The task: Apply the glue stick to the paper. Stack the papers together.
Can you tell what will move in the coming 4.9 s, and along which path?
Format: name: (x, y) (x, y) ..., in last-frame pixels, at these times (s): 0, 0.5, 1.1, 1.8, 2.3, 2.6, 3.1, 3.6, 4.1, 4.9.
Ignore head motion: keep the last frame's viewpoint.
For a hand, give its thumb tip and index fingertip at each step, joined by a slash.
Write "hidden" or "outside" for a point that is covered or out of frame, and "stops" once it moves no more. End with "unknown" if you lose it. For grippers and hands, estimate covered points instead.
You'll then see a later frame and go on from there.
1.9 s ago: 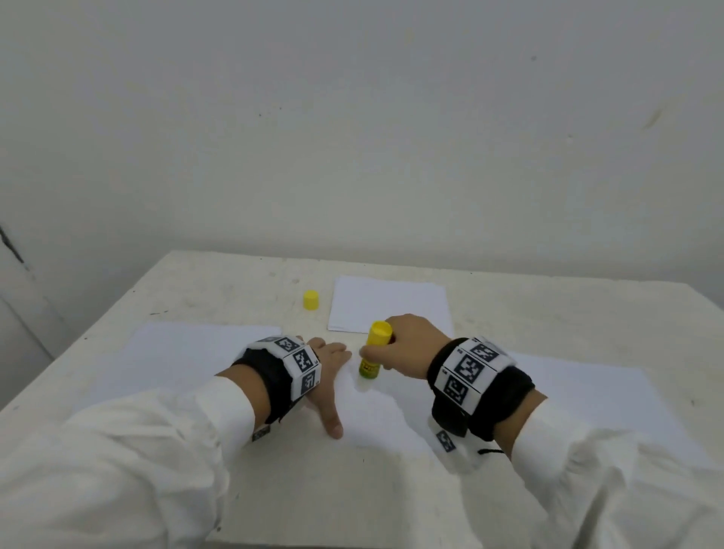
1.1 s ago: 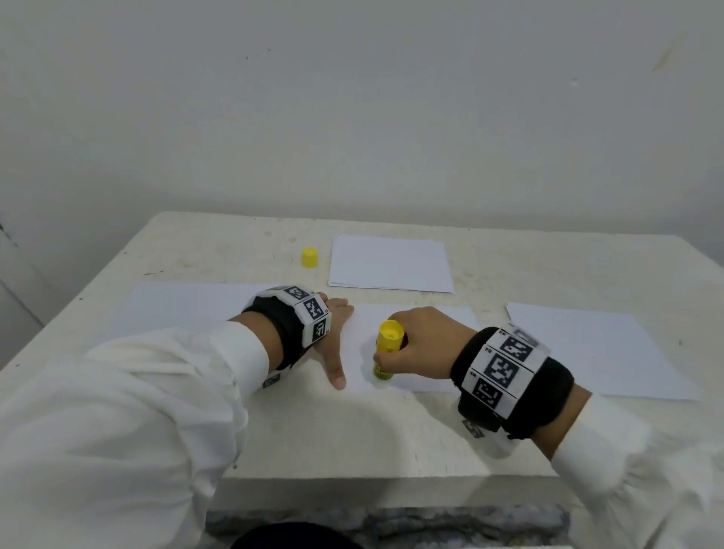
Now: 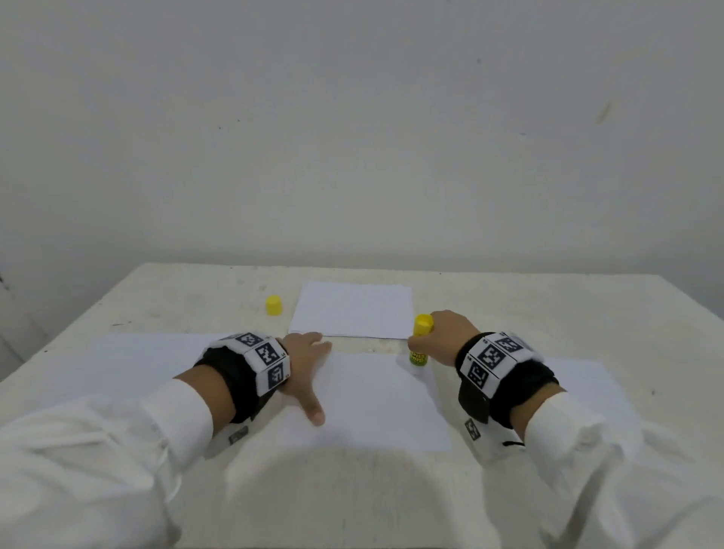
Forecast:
yellow glue stick: (421, 340) (427, 356) (459, 341) (447, 319) stops
white paper sheet: (124, 368) (124, 368) (124, 368) (124, 368) (124, 368) (124, 368) (133, 375) (112, 365) (112, 367) (208, 331)
left hand: (322, 418)/(327, 338) (395, 423)/(395, 362) (398, 425)/(397, 361) (378, 418)/(386, 382) (296, 373)/(293, 378) (145, 386)/(137, 362) (125, 392)/(113, 363) (112, 384)/(54, 323) (91, 366)/(77, 367) (163, 344)/(158, 325)
right hand: (410, 342)/(429, 340) (417, 359)/(438, 359) (462, 355)/(466, 336) (445, 332)/(456, 313) (372, 354)/(390, 360) (229, 366)/(259, 359) (185, 391)/(223, 354) (180, 384)/(177, 378) (165, 371)/(175, 380) (285, 357)/(285, 350)

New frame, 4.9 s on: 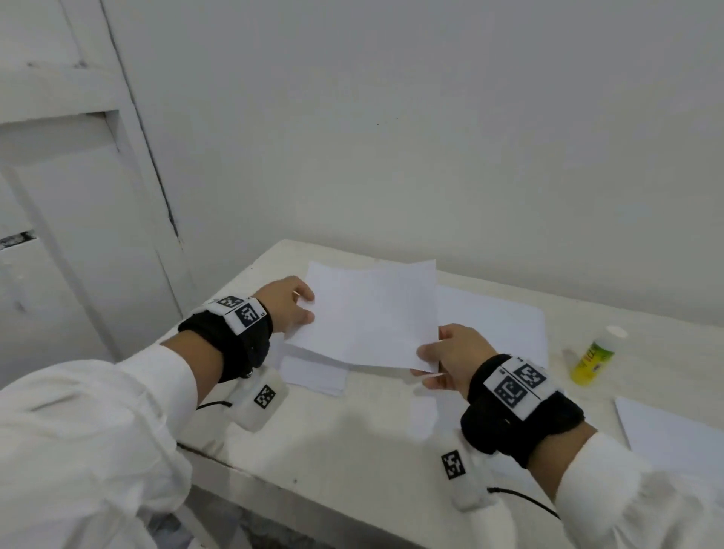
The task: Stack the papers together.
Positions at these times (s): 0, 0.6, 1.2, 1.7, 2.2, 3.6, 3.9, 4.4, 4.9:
white paper sheet: (368, 315) (526, 416) (519, 426) (537, 438) (553, 449) (555, 458) (558, 460) (565, 467) (575, 473)
left hand: (312, 316)/(310, 298) (425, 410)/(436, 399) (425, 418)/(434, 404) stops
right hand: (421, 355)/(421, 348) (572, 462)/(586, 454) (579, 477)/(583, 462) (568, 455)/(592, 458) (576, 474)/(599, 469) stops

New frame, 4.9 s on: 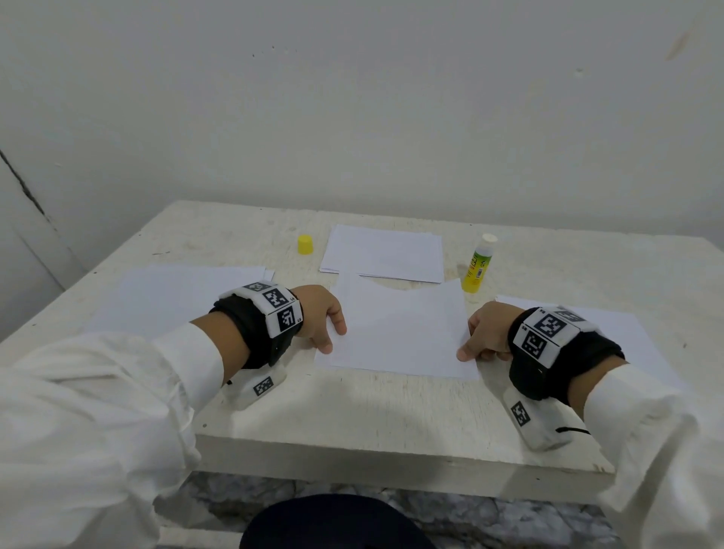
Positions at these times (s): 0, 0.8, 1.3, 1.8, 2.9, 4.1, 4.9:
white paper sheet: (399, 328) (411, 329) (377, 298) (377, 298) (377, 298) (405, 328) (377, 235)
left hand: (331, 347)/(341, 330) (330, 347)/(343, 323) (331, 350)/(343, 292) (332, 352)/(339, 290) (326, 365)/(340, 287) (335, 336)/(344, 281) (327, 248)/(331, 231)
right hand: (460, 359)/(474, 350) (459, 358)/(477, 353) (348, 366)/(373, 336) (450, 366)/(454, 294) (408, 373)/(370, 319) (455, 380)/(443, 316) (417, 257)/(424, 256)

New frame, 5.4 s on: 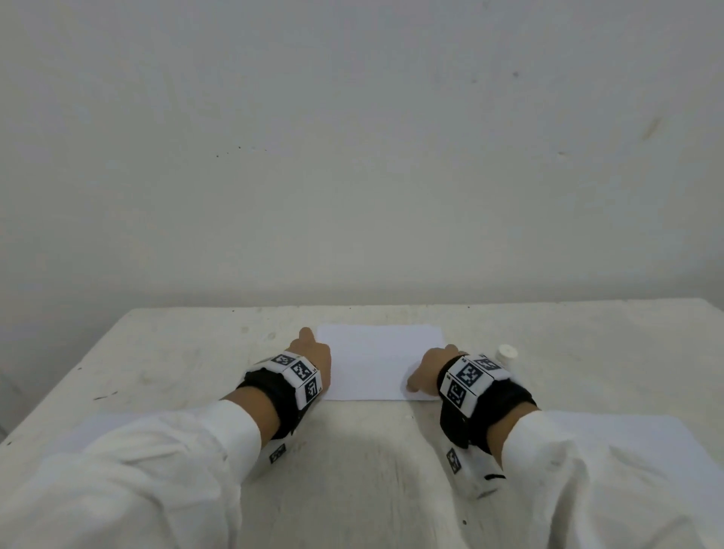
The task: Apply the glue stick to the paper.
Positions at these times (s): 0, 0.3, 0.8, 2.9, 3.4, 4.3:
yellow glue stick: (506, 358) (506, 358) (506, 358) (506, 358) (496, 373) (338, 400)
white paper sheet: (628, 447) (628, 447) (614, 470) (579, 505) (433, 515) (357, 531)
left hand: (315, 372)/(315, 379) (419, 415)/(409, 388) (601, 497)/(542, 440) (481, 493)/(473, 446) (337, 514)/(332, 456) (328, 536)/(321, 456)
right hand: (411, 382)/(423, 377) (479, 428)/(494, 424) (675, 542)/(702, 516) (679, 488)/(661, 473) (487, 394)/(494, 377) (328, 398)/(348, 398)

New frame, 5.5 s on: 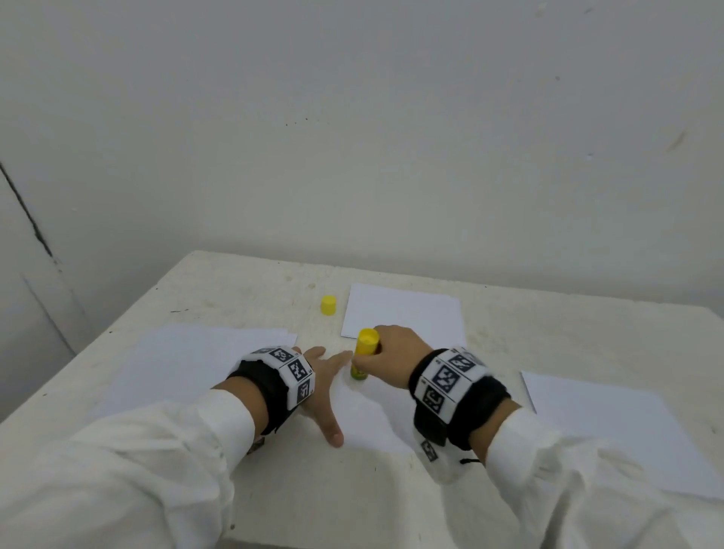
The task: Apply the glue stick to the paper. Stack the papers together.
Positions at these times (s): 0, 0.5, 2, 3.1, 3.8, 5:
yellow glue stick: (364, 354) (360, 401) (477, 357) (503, 332) stops
left hand: (337, 443)/(347, 353) (334, 447)/(350, 354) (443, 430)/(438, 370) (428, 426)/(429, 378) (250, 389)/(254, 344) (164, 399)/(137, 332)
right hand: (351, 355)/(371, 359) (350, 408)/(368, 406) (462, 358)/(483, 360) (500, 344)/(507, 330) (334, 364)/(347, 370) (246, 384)/(250, 374)

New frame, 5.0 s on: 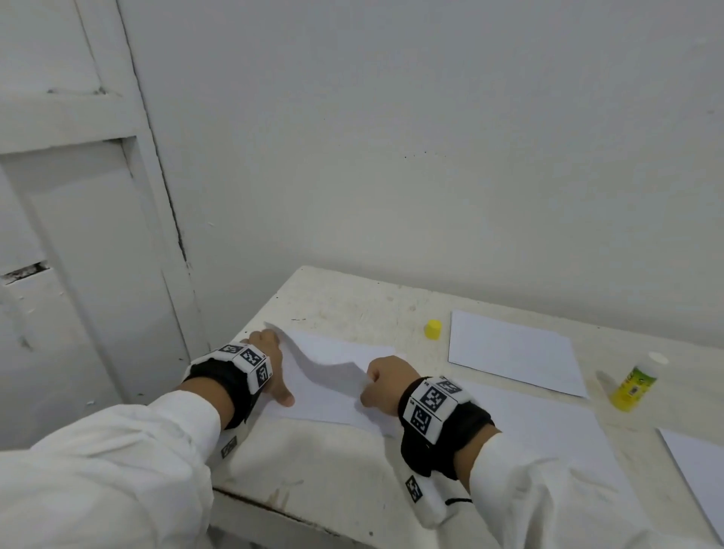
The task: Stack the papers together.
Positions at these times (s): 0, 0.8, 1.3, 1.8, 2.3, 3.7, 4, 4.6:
white paper sheet: (325, 374) (335, 365) (358, 357) (525, 408) (556, 444) stops
left hand: (292, 399)/(269, 335) (277, 368)/(254, 362) (297, 340)/(285, 336) (449, 422)/(453, 407) (467, 448)/(472, 433) (461, 452)/(467, 437) stops
right hand: (369, 395)/(379, 387) (386, 381)/(391, 386) (403, 372)/(409, 373) (568, 445)/(578, 426) (600, 487)/(614, 477) (618, 491)/(621, 480) stops

